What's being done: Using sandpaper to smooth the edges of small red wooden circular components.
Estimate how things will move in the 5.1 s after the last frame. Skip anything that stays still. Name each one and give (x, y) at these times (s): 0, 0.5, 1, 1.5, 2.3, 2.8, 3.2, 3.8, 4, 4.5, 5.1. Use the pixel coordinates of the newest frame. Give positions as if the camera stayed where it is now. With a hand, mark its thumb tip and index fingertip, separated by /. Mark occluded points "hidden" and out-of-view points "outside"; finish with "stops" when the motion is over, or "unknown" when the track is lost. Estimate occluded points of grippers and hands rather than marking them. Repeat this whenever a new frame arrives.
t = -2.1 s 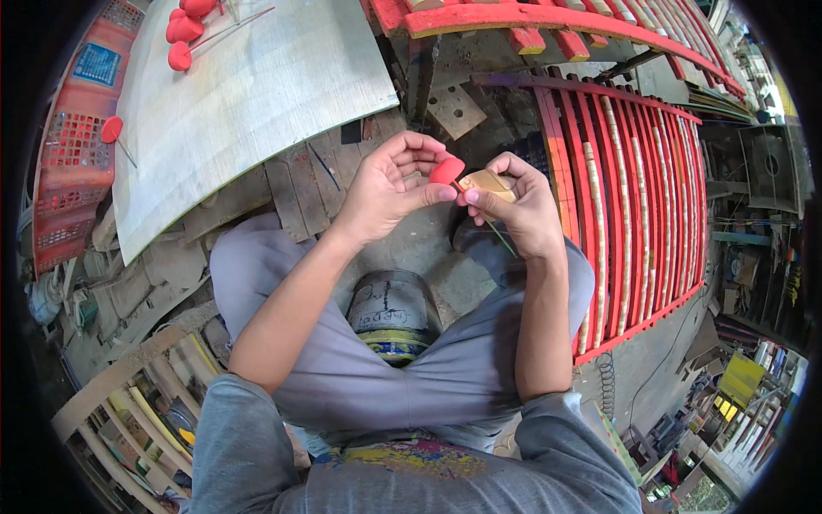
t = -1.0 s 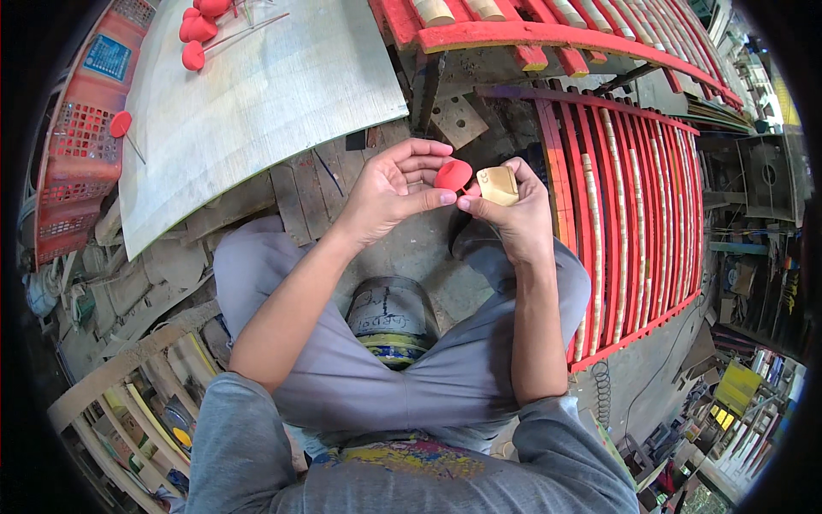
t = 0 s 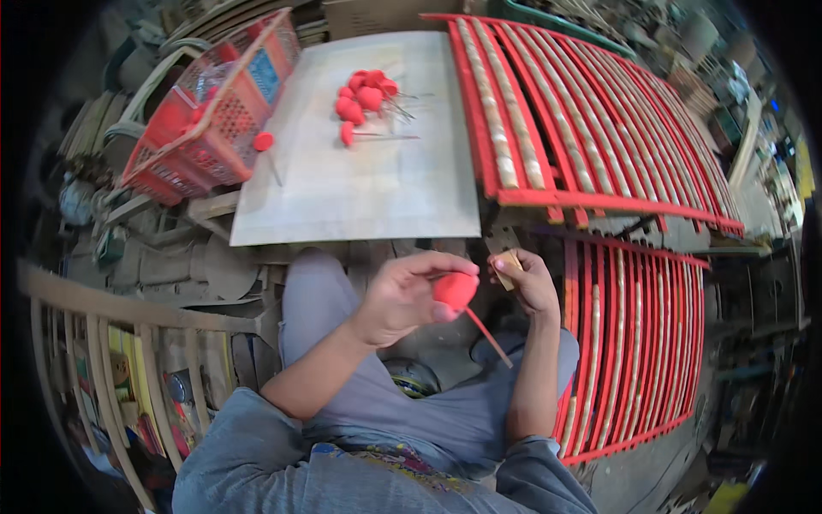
red wooden disc on a stick: (455, 290) (275, 96) (343, 107) (320, 115) (321, 122) stops
red wooden disc on a blue-tipped stick: hidden hidden hidden hidden hidden (215, 76) (519, 297) (495, 294) (487, 291) (471, 279) (475, 284)
folded tan sandpaper: (506, 266) (447, 288) (449, 287) (438, 279) (442, 276) (452, 286) (542, 321) (529, 297) (516, 292) (492, 293) (496, 296)
left hand: (448, 319)/(469, 265) (289, 99)/(272, 85) (353, 111)/(343, 92) (337, 122)/(327, 100) (203, 116)/(197, 106) (255, 127)/(207, 13) (519, 349)/(535, 280) (490, 296)/(494, 281) (475, 288)/(485, 286) (456, 268)/(473, 264) (473, 292)/(482, 277)
right hand: (497, 260)/(495, 262) (439, 299)/(445, 288) (439, 297)/(446, 282) (428, 293)/(432, 276) (433, 287)/(436, 268) (442, 297)/(452, 288) (526, 328)/(535, 321) (525, 286)/(525, 284) (516, 280)/(519, 280) (494, 293)/(499, 283) (494, 295)/(494, 285)

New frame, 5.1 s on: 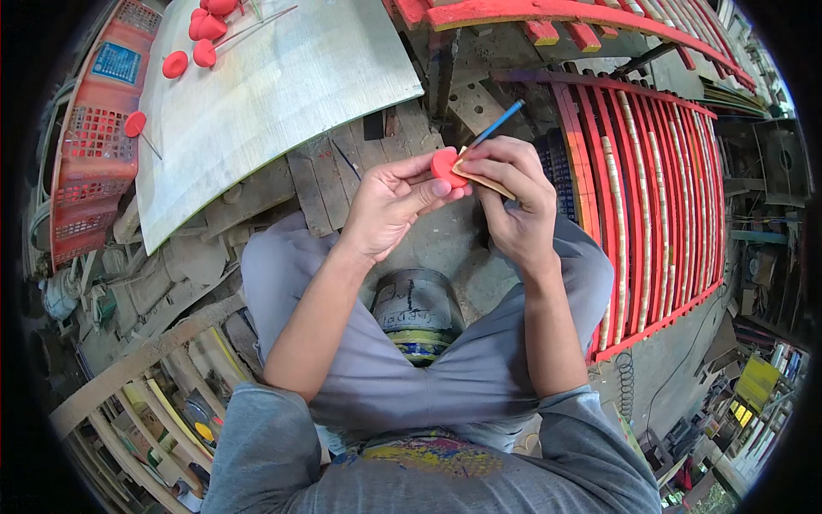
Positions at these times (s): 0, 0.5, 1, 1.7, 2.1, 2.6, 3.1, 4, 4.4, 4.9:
folded tan sandpaper: (482, 179) (456, 172) (455, 171) hidden hidden (492, 151) (481, 156) (461, 165) stops
left hand: (447, 182)/(455, 155) (445, 184)/(441, 150) (445, 183)/(442, 149) (439, 178)/(439, 144) (434, 173)/(444, 144) (433, 161)/(446, 135) (446, 176)/(450, 134) (452, 182)/(444, 140) (449, 184)/(438, 140) (445, 177)/(443, 142)
right hand: (479, 177)/(475, 163) (468, 181)/(463, 167) (476, 182)/(464, 167) (481, 173)/(468, 163) (481, 179)/(471, 172) (504, 149)/(500, 135) (478, 176)/(476, 159) (471, 171)/(467, 164) (470, 175)/(461, 170) (482, 175)/(471, 164)

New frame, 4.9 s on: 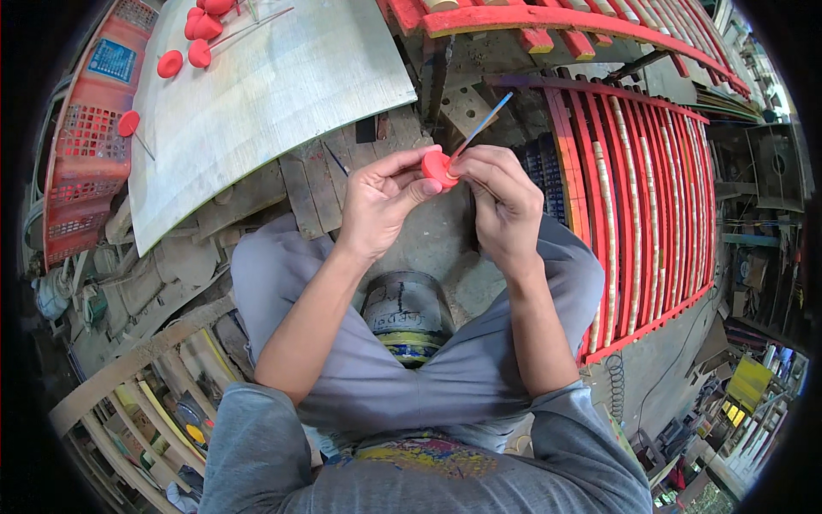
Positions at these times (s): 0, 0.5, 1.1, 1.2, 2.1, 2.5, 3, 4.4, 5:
red wooden disc on a blue-tipped stick: (437, 168) (440, 169) (441, 169) (445, 171) (451, 181) (444, 178) (445, 173) (463, 195) (458, 183)
folded tan sandpaper: (452, 173) hidden hidden hidden (468, 180) (457, 187) hidden (498, 188) (489, 204)
left hand: (435, 183)/(434, 148) (425, 176)/(443, 154) (434, 179)/(444, 147) (435, 180)/(448, 149) (432, 181)/(452, 163) (422, 173)/(444, 156) (441, 198)/(440, 145) (452, 213)/(461, 171) (452, 203)/(459, 161)
right hand: (472, 180)/(461, 169) (468, 181)/(462, 176) (474, 183)/(465, 173) (478, 182)/(470, 170) (482, 189)/(474, 177) (479, 210)/(465, 203) (503, 163)/(485, 150) (485, 175)/(506, 178) (472, 192)/(495, 189)

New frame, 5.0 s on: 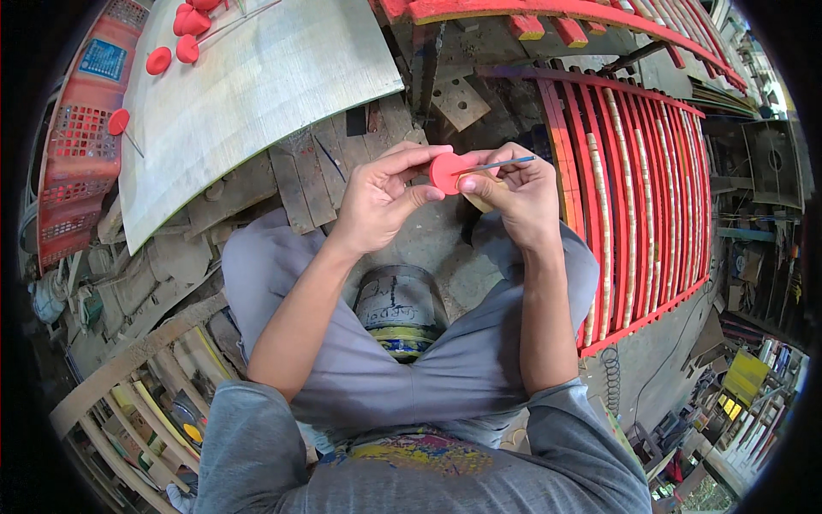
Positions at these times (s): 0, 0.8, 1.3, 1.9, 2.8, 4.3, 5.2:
red wooden disc on a blue-tipped stick: (448, 173) (442, 173) (449, 185) (454, 191) (448, 174) (441, 172) (440, 176)
folded tan sandpaper: (480, 195) (481, 192) (475, 195) (509, 167) (472, 189) (464, 192) (464, 196)
left hand: (442, 195)/(449, 152) (432, 188)/(437, 152) (436, 199)/(448, 162) (446, 204)/(460, 165) (443, 192)/(448, 165) (438, 173)/(442, 158) (440, 176)/(446, 160)
right hand: (463, 182)/(487, 179) (470, 179)/(488, 175) (463, 190)/(484, 183) (502, 152)/(515, 153) (459, 180)/(480, 175) (450, 173)/(466, 170) (449, 177)/(468, 175)

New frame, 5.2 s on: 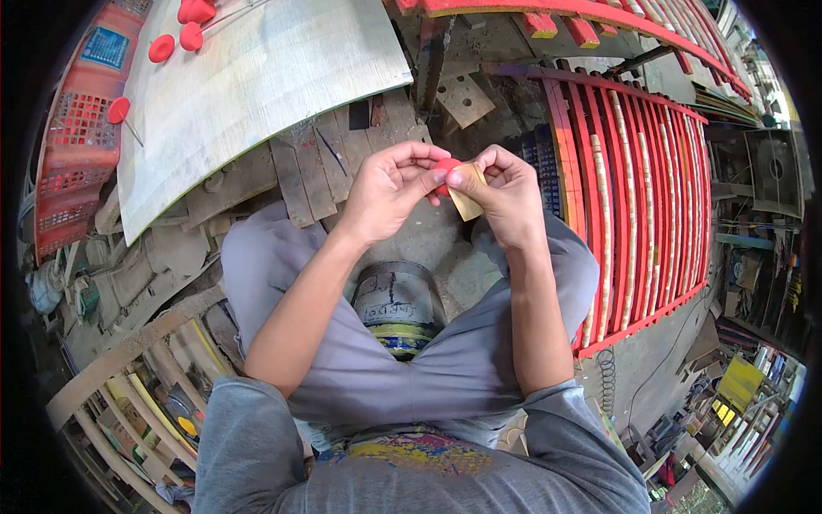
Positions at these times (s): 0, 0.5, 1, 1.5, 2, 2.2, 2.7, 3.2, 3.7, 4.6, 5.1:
folded tan sandpaper: (467, 193) (484, 190) (461, 198) (483, 181) (466, 189) (469, 195) (486, 184) (485, 185) (479, 173) (476, 183) (488, 185)
left hand: (444, 172)/(450, 156) (433, 159)/(449, 151) (431, 161)/(446, 162) (433, 165)/(449, 167) (438, 166)/(446, 152) (442, 173)/(446, 154) (433, 158)/(442, 144) (431, 159)/(443, 144) (441, 168)/(442, 133) (449, 170)/(445, 125) (449, 179)/(435, 120)
right hand: (453, 173)/(472, 172) (476, 161)/(491, 171) (444, 187)/(464, 179) (471, 163)/(492, 165) (451, 170)/(467, 169) (453, 173)/(473, 173) (477, 155)/(489, 162) (471, 154)/(484, 166) (474, 155)/(485, 153) (467, 160)/(484, 162) (476, 159)/(494, 168)

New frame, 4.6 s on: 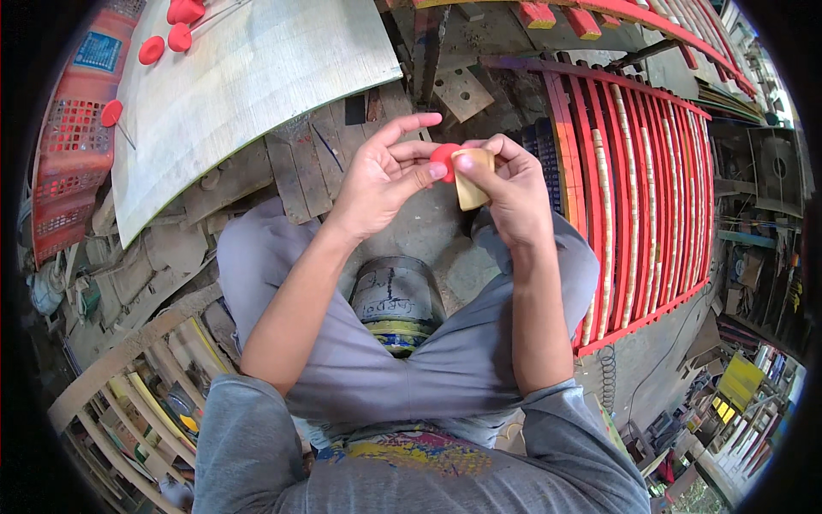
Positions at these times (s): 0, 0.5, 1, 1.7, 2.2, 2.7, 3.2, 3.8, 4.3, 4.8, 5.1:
red wooden disc on a blue-tipped stick: (446, 161) (445, 162) (441, 164) (442, 162) (439, 160) (445, 160) (445, 162) (444, 165) (446, 168) (452, 178) (446, 168)
folded tan sandpaper: (473, 180) (485, 182) (469, 186) (466, 187) (485, 174) (472, 182) (470, 188) (476, 184) (486, 184) (484, 182) (489, 167)
left hand: (444, 167)/(440, 120) (444, 176)/(431, 114) (448, 181)/(435, 123) (443, 170)/(429, 117) (435, 158)/(424, 113) (447, 175)/(430, 116) (446, 173)/(434, 114) (444, 170)/(433, 109) (440, 171)/(432, 109) (451, 185)/(448, 122) (445, 168)/(444, 125)
right hand: (463, 156)/(481, 157) (473, 154)/(492, 163) (455, 163)/(485, 167) (455, 162)/(478, 167) (483, 140)/(493, 153) (460, 158)/(487, 165) (455, 166)/(479, 168) (470, 153)/(486, 161) (474, 152)/(498, 159) (473, 155)/(497, 165) (482, 147)/(490, 144)

